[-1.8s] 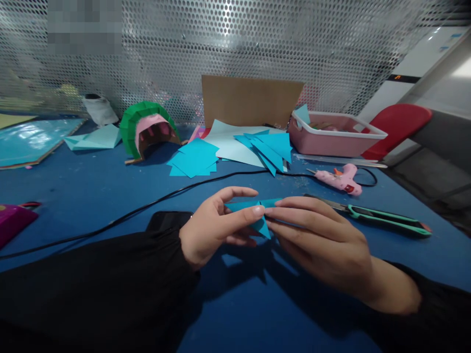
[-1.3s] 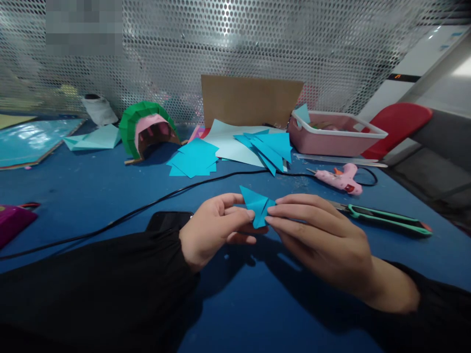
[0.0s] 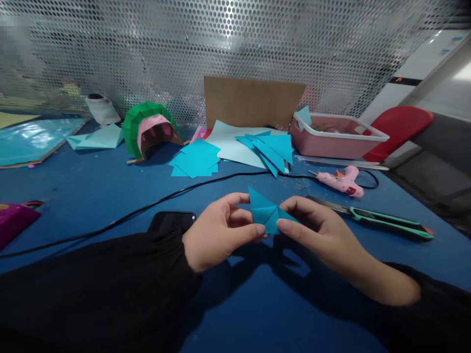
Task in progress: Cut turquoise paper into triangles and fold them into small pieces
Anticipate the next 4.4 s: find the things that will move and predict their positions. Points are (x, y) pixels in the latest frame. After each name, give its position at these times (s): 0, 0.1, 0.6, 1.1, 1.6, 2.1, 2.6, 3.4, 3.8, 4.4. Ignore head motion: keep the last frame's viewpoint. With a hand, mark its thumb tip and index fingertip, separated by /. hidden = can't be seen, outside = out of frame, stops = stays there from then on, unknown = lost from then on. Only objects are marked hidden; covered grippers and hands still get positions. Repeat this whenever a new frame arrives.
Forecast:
small folded turquoise paper piece: (266, 213) (266, 213) (265, 215) (263, 220) (269, 239) (268, 227) (265, 229) (264, 225) (266, 243) (268, 238)
left hand: (275, 233)/(265, 206) (274, 232)/(266, 207) (269, 236)/(254, 226) (275, 240)/(258, 237) (284, 239)/(253, 247) (294, 236)/(260, 241) (277, 242)/(259, 244) (274, 241)/(269, 238) (277, 251)/(266, 244) (273, 238)/(262, 241)
right hand: (276, 220)/(280, 225) (275, 222)/(279, 230) (271, 223)/(281, 235) (272, 226)/(279, 239) (271, 230)/(288, 244) (271, 228)/(291, 242) (271, 231)/(284, 245) (274, 229)/(277, 232) (274, 241)/(281, 247) (273, 244)/(281, 242)

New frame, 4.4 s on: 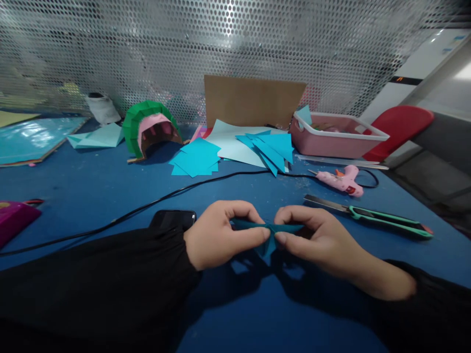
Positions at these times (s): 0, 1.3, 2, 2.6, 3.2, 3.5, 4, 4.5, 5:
small folded turquoise paper piece: (268, 234) (261, 236) (271, 249) (271, 233) (269, 241) (266, 235) (268, 257) (265, 244) (269, 237)
left hand: (272, 234)/(262, 238) (269, 221)/(260, 202) (273, 239)/(274, 228) (271, 225)/(266, 218) (274, 238)/(264, 226) (273, 230)/(260, 223) (273, 243)/(267, 242) (272, 226)/(263, 229) (270, 219)/(264, 222)
right hand: (273, 240)/(281, 239) (275, 238)/(265, 241) (272, 230)/(284, 235) (281, 217)/(278, 227) (276, 222)/(285, 239) (274, 226)/(283, 238) (274, 236)/(280, 246) (276, 232)/(284, 239) (283, 227)/(289, 238)

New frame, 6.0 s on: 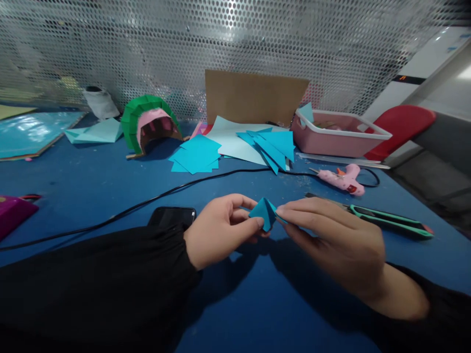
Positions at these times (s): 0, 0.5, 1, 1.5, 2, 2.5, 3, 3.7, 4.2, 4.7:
small folded turquoise paper piece: (263, 213) (260, 211) (263, 209) (268, 209) (271, 212) (275, 222) (275, 233) (270, 242) (267, 219) (271, 225)
left hand: (267, 222)/(265, 216) (264, 217)/(263, 197) (268, 218)/(268, 198) (271, 220)/(269, 195) (272, 224)/(278, 199) (274, 227)/(280, 208) (279, 244)/(282, 213) (275, 240)/(268, 244) (273, 214)/(261, 224) (279, 229)/(271, 222)
right hand: (288, 219)/(278, 223) (280, 229)/(265, 226) (287, 227)/(268, 228) (293, 221)/(282, 209) (282, 218)/(289, 238) (283, 217)/(289, 233) (283, 218)/(289, 230) (273, 230)/(278, 236) (277, 224)/(287, 231) (277, 213)/(280, 239)

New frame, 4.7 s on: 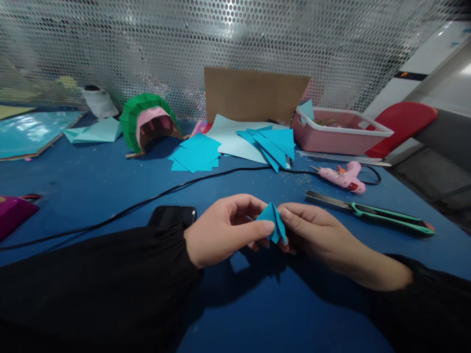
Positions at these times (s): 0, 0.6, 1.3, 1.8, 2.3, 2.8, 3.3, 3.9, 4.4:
small folded turquoise paper piece: (272, 223) (264, 225) (263, 225) (268, 222) (267, 221) (265, 223) (270, 236) (263, 226) (259, 225)
left hand: (280, 226)/(272, 220) (270, 233)/(269, 218) (267, 214)/(277, 208) (269, 210)/(263, 211) (285, 234)/(269, 220) (276, 233)/(268, 220) (277, 243)/(268, 220) (264, 216)/(262, 200) (267, 214)/(259, 198)
right hand: (278, 210)/(281, 237) (272, 220)/(278, 242) (270, 227)/(278, 239) (275, 217)/(286, 233) (275, 222)/(293, 239) (275, 228)/(289, 241) (279, 219)/(274, 218) (278, 221)/(271, 223) (277, 227)/(269, 231)

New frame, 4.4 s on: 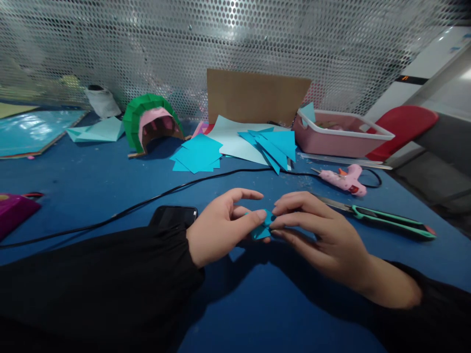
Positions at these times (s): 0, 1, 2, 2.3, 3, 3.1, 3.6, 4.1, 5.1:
small folded turquoise paper piece: (263, 226) (267, 227) (265, 216) (263, 223) (266, 218) (265, 218) (263, 217) (262, 218) (263, 224)
left hand: (270, 214)/(263, 199) (272, 236)/(272, 200) (270, 222)/(259, 226) (267, 226)/(266, 210) (266, 220)/(263, 201) (264, 218)/(259, 195) (263, 209)/(256, 191) (274, 213)/(261, 191) (273, 237)/(271, 217)
right hand: (281, 228)/(273, 232) (279, 233)/(279, 239) (285, 220)/(273, 204) (273, 234)/(272, 215) (285, 225)/(273, 213) (285, 226)/(272, 215) (284, 229)/(268, 215) (286, 230)/(265, 215) (274, 224)/(282, 237)

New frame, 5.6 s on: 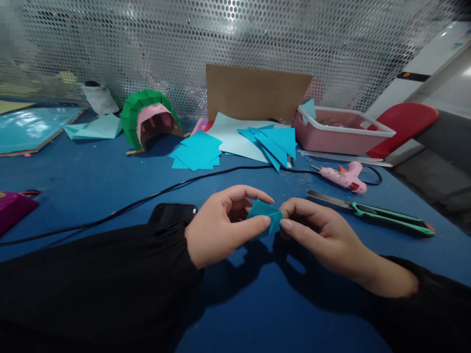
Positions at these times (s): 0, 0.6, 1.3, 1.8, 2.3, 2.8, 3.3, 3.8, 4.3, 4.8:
small folded turquoise paper piece: (266, 216) (262, 227) (261, 226) (265, 223) (270, 234) (271, 243) (268, 229) (266, 229) (268, 210) (261, 222)
left hand: (273, 221)/(273, 204) (270, 219)/(256, 209) (272, 216)/(268, 210) (276, 224)/(271, 206) (281, 234)/(279, 215) (282, 240)/(279, 223) (275, 229)/(270, 213) (271, 227)/(274, 196) (270, 214)/(252, 203) (268, 237)/(264, 211)
right hand: (282, 220)/(284, 229) (278, 232)/(278, 211) (271, 234)/(272, 224) (280, 223)/(276, 226) (280, 218)/(287, 228) (277, 222)/(288, 233) (279, 225)/(281, 223) (282, 216)/(290, 227) (276, 221)/(280, 206) (276, 225)/(275, 225)

